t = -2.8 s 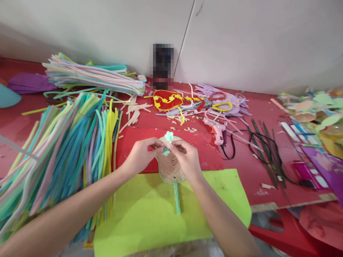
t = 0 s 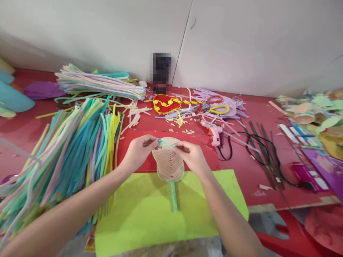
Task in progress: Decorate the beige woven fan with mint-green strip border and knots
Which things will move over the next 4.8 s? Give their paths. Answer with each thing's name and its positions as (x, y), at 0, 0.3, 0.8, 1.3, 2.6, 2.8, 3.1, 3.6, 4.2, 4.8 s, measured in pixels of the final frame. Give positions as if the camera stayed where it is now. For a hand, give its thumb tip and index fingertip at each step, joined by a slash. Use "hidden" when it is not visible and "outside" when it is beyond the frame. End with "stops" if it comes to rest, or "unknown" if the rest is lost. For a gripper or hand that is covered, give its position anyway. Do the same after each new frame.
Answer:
mint-green knotted pipe cleaner: (166, 144) (181, 133) (196, 121) (207, 120) (244, 118) (241, 118) (234, 118) (212, 121) (169, 139) (171, 138)
red fan with yellow trim: (167, 104) (167, 104) (167, 104) (173, 91) (181, 110) stops
left hand: (159, 141)/(160, 143) (159, 142)/(157, 139) (159, 108)/(155, 107) (165, 90)/(162, 90) (175, 101)/(174, 98) (176, 102)/(175, 100) (178, 101)/(177, 98) (162, 124)/(162, 124) (161, 138)/(162, 136) (157, 135)/(158, 134)
right hand: (172, 149)/(171, 146) (186, 141)/(185, 140) (198, 129)/(197, 130) (206, 129)/(205, 130) (239, 128)/(238, 128) (236, 128)/(235, 129) (231, 129)/(228, 129) (211, 131)/(210, 129) (175, 145)/(177, 140) (184, 147)/(184, 146)

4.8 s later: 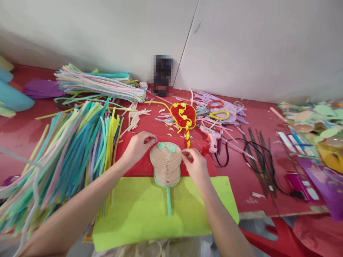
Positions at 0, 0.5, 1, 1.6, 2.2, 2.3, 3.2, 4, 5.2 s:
left hand: (155, 141)/(157, 139) (154, 149)/(156, 144) (158, 157)/(159, 142) (161, 168)/(166, 153) (160, 167)/(165, 153) (161, 168)/(166, 153) (148, 150)/(147, 149) (167, 151)/(169, 149) (165, 148)/(166, 147)
right hand: (182, 154)/(181, 153) (177, 166)/(181, 165) (190, 156)/(191, 156) (190, 156)/(191, 153) (239, 162)/(240, 161) (240, 163)/(244, 156) (193, 150)/(195, 152) (175, 151)/(177, 150) (172, 150)/(175, 149)

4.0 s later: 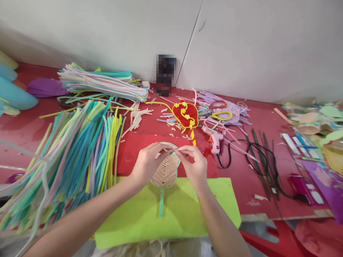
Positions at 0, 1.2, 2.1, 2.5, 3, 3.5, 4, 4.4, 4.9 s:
left hand: (169, 152)/(172, 150) (168, 149)/(169, 148) (170, 148)/(171, 147) (166, 151)/(167, 151) (150, 150)/(153, 149) (155, 136)/(156, 141) (157, 142)/(159, 144) (155, 141)/(156, 144) (157, 144)/(157, 144)
right hand: (178, 152)/(180, 150) (175, 151)/(178, 150) (177, 153)/(180, 152) (174, 154)/(177, 153) (188, 147)/(188, 148) (179, 148)/(178, 149) (184, 147)/(181, 146) (195, 146)/(193, 142) (176, 155)/(178, 150)

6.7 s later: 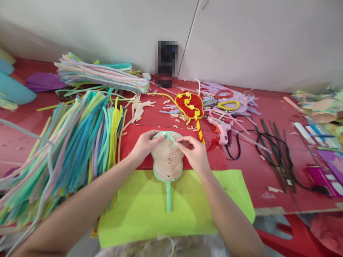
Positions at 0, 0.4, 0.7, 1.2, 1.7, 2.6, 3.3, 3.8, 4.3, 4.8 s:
right hand: (177, 143)/(177, 142) (176, 144)/(181, 131) (175, 144)/(179, 131) (177, 142)/(181, 134) (178, 141)/(180, 138) (177, 142)/(179, 139) (177, 141)/(180, 133) (176, 142)/(178, 134) (178, 141)/(180, 140) (174, 143)/(175, 143)

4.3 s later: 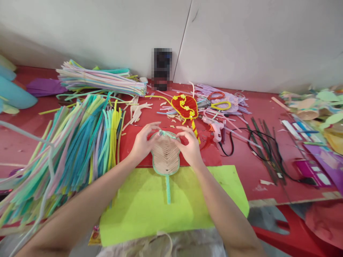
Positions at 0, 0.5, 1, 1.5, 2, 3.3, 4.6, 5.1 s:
mint-green knotted pipe cleaner: (168, 134) (168, 138) (169, 140) (168, 136) (167, 142) (165, 141) (170, 136) (165, 135)
left hand: (160, 133)/(161, 131) (165, 139)/(165, 139) (166, 140)/(165, 141) (162, 133)/(163, 140) (166, 138)/(165, 144) (162, 134)/(167, 142) (153, 129)/(154, 135) (160, 138)/(156, 135)
right hand: (174, 139)/(176, 138) (171, 141)/(171, 141) (171, 139)/(171, 142) (176, 137)/(175, 139) (175, 139)/(176, 141) (175, 139)/(175, 142) (180, 137)/(179, 136) (170, 132)/(171, 133)

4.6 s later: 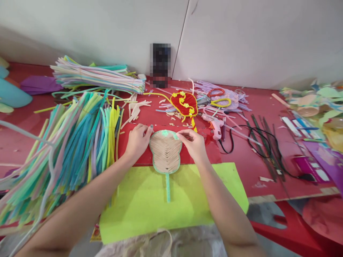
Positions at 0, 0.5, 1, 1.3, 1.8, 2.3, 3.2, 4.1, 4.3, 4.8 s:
mint-green knotted pipe cleaner: (170, 134) (164, 133) (166, 131) (167, 130) (165, 129) (165, 130) (160, 130) (160, 130) (160, 131) (162, 129)
beige woven fan with mint-green border: (166, 152) (166, 152) (166, 151) (167, 151) (165, 151) (164, 149) (162, 146) stops
left hand: (152, 127)/(153, 133) (159, 136)/(155, 133) (159, 133)/(156, 132) (161, 130)/(161, 129) (159, 130)/(158, 128) (154, 126)/(156, 124) (154, 127)/(151, 125) stops
right hand: (179, 134)/(178, 134) (169, 130)/(171, 131) (174, 131)/(173, 130) (177, 131)/(176, 128) (176, 131)/(175, 128) (175, 131)/(176, 132) (171, 134)/(173, 135) (167, 135)/(176, 124) (164, 140)/(170, 132) (170, 136)/(171, 131)

